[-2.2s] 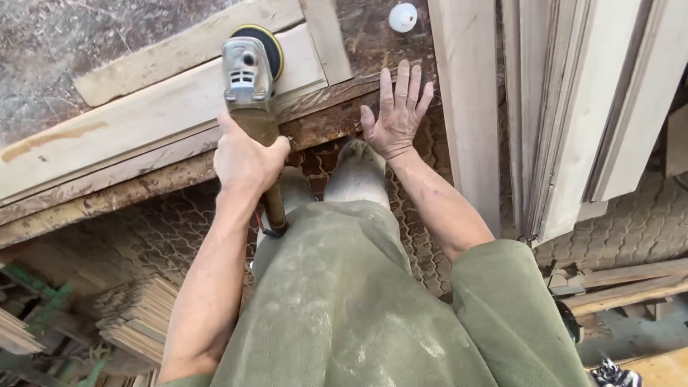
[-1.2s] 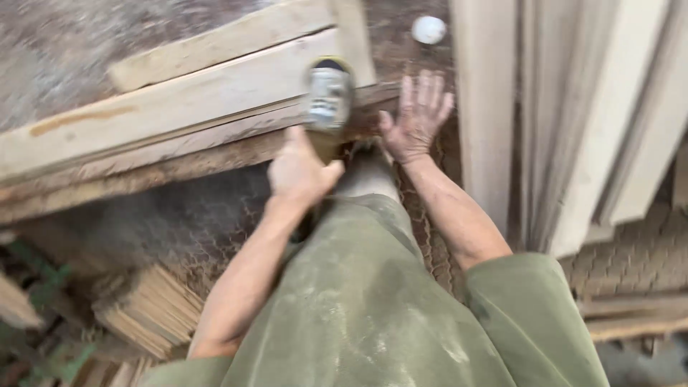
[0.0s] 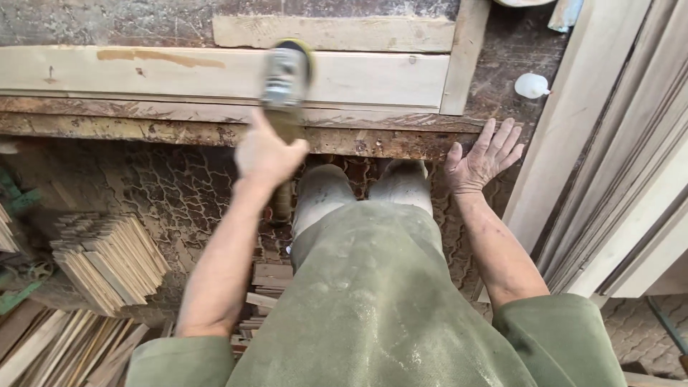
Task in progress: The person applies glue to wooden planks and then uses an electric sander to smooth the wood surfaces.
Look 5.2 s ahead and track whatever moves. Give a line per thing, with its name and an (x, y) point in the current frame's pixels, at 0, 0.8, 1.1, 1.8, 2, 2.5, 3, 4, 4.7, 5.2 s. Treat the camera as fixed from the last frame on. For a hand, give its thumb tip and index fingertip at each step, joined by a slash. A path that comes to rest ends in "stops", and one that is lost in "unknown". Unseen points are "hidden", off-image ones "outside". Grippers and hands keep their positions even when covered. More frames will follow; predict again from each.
electric sander with yellow disc: (283, 110) (362, 116) (217, 93) (120, 102) (195, 97) (161, 105) (210, 98) (71, 115) outside (217, 100)
left hand: (302, 142)/(262, 114) (358, 151)/(335, 120) (233, 125)/(196, 96) (143, 128)/(109, 111) (207, 129)/(175, 102) (179, 136)/(148, 117) (231, 129)/(190, 103) (97, 143)/(57, 121) (41, 133)/outside (219, 129)/(193, 90)
right hand: (453, 142)/(491, 117) (452, 133)/(486, 104) (440, 80)/(487, 60) (456, 63)/(504, 48) (451, 66)/(501, 51) (447, 67)/(496, 49) (432, 59)/(480, 45) (370, 97)/(408, 62) (369, 106)/(415, 55) (359, 109)/(405, 56)

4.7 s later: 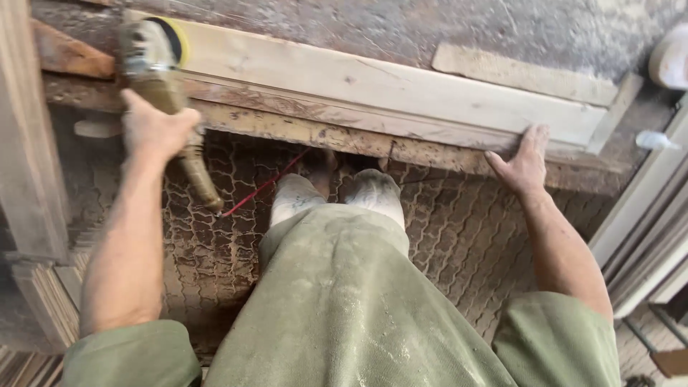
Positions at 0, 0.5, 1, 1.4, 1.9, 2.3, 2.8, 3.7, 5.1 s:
electric sander with yellow disc: (159, 88) (379, 129) (230, 106) (442, 148) (278, 123) (161, 82) (161, 91) (178, 108) (138, 94)
left hand: (200, 123)/(147, 96) (374, 155)/(354, 114) (262, 136)/(211, 106) (419, 167)/(417, 129) (290, 147)/(250, 109) (186, 120)/(146, 89) (185, 115)/(151, 93) (201, 130)/(163, 111) (169, 119)/(129, 101)
right hand: (486, 160)/(535, 129) (478, 161)/(526, 128) (482, 155)/(520, 121) (492, 163)/(530, 128) (500, 156)/(537, 126) (504, 149)/(545, 123) (503, 142)/(547, 115) (503, 143)/(541, 111) (507, 142)/(538, 117)

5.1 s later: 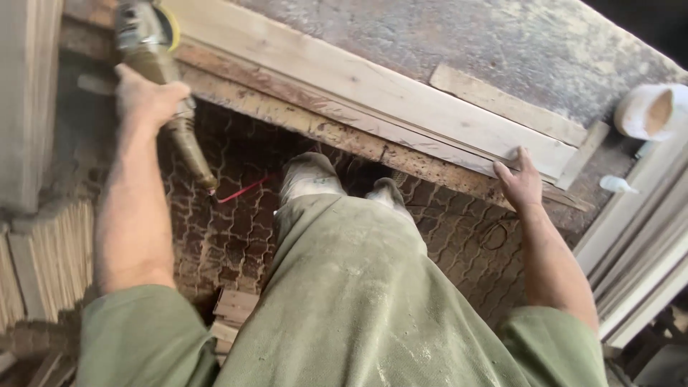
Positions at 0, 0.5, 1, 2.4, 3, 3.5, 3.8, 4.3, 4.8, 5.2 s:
electric sander with yellow disc: (154, 65) (335, 124) (514, 178) (207, 56) (345, 130) (421, 158) (299, 150) (343, 296) (301, 330) (296, 341)
long pale grooved wooden plank: (382, 95) (382, 95) (382, 95) (382, 95) (382, 95) (382, 95) (382, 95) (382, 95) (382, 95) (367, 69)
left hand: (182, 94)/(142, 70) (339, 160)/(313, 127) (493, 194)/(490, 165) (230, 92)/(188, 62) (356, 160)/(321, 131) (427, 190)/(398, 158) (320, 166)/(293, 144) (345, 300)/(332, 281) (298, 336)/(291, 316) (302, 346)/(285, 336)
right hand: (496, 166)/(523, 148) (434, 219)/(440, 203) (452, 221)/(460, 210) (433, 148)/(444, 136) (446, 174)/(454, 156) (466, 231)/(465, 216) (458, 239)/(455, 219) (400, 328)/(397, 308) (397, 164)/(393, 148) (377, 77)/(403, 33)

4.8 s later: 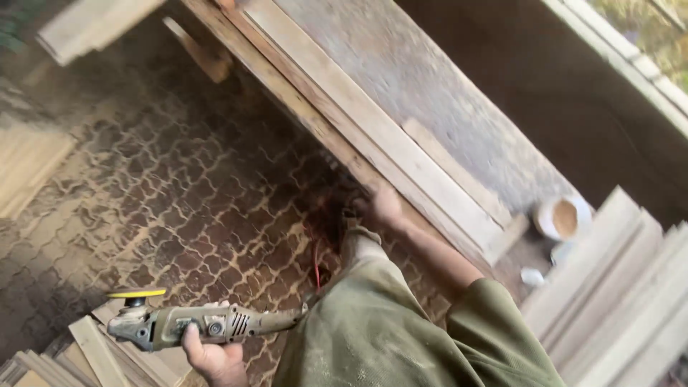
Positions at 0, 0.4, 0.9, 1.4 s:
electric sander with yellow disc: (196, 326) (189, 330) (198, 270) (108, 257)
long pale grooved wooden plank: (371, 124) (368, 134) (401, 153) (300, 157)
left hand: (192, 327)/(192, 308) (195, 336)/(178, 321) (211, 277)/(191, 264) (139, 253)/(122, 248)
right hand: (358, 203)/(360, 190) (365, 144)/(389, 129) (388, 164)/(396, 164) (294, 149)/(312, 159)

